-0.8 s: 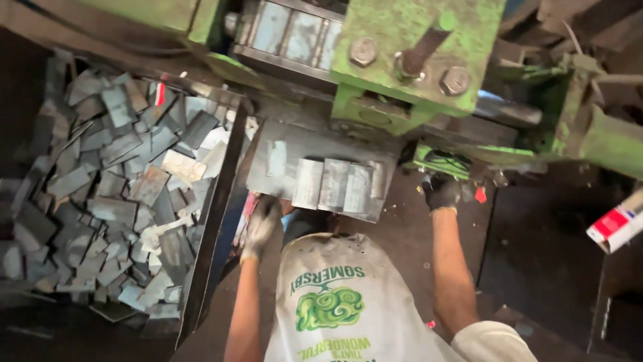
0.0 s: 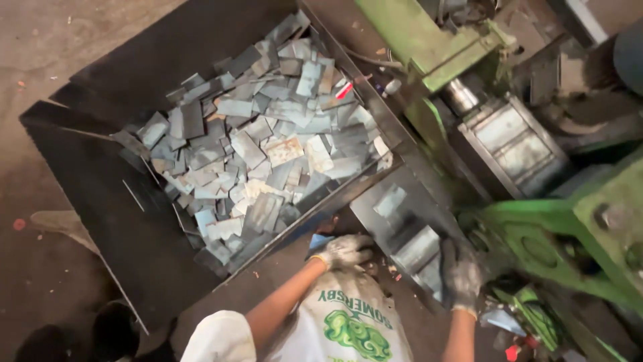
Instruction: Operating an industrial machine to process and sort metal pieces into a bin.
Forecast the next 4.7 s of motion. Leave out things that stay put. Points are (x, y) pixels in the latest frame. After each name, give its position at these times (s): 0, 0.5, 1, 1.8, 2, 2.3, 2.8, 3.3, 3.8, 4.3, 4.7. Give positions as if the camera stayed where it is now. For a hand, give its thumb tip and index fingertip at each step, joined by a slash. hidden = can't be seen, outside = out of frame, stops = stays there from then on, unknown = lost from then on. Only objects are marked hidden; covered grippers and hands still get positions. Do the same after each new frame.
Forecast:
bunch of flat gray metal plates: hidden hidden (264, 49) (371, 157) (407, 200) (437, 251) (425, 279) (335, 255) (464, 303) (415, 276) (352, 241)
curved silver metal plate: hidden hidden hidden hidden hidden hidden hidden (611, 306) (485, 296) stops
left hand: (368, 254)/(371, 243) (292, 97)/(279, 83) (266, 61)/(257, 41) (351, 149)/(372, 153) (385, 172)/(423, 187) (428, 233)/(453, 244) (418, 243)/(443, 259) (328, 226)/(346, 238) (474, 292)/(478, 278) (429, 258)/(433, 254) (355, 216)/(363, 223)
right hand: (453, 246)/(463, 242) (458, 228)/(467, 225) (411, 241)/(417, 239) (386, 151)/(388, 139) (422, 205)/(435, 191) (490, 274)/(514, 257) (599, 323)/(605, 314) (578, 310)/(592, 303) (461, 310)/(469, 301) (609, 305)/(634, 309) (567, 276)/(578, 274)

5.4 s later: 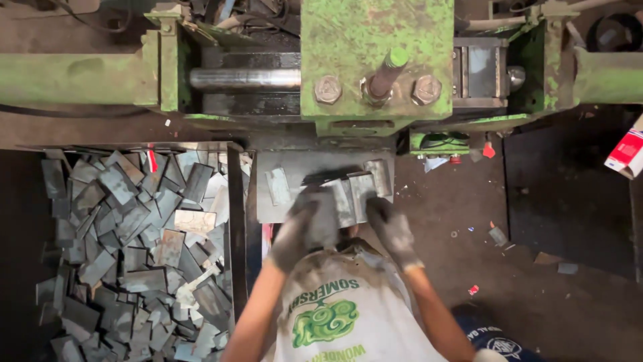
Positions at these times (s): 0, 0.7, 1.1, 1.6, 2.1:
bunch of flat gray metal plates: (320, 218) (274, 255) (302, 225) (284, 224) (352, 203)
left hand: (316, 205)/(319, 192) (259, 239)/(267, 224) (295, 208)/(301, 189) (267, 208)/(278, 195) (329, 200)/(332, 186)
right hand: (367, 211)/(368, 199) (453, 71)/(456, 59) (445, 81)/(440, 77) (318, 215)/(320, 199) (359, 216)/(360, 202)

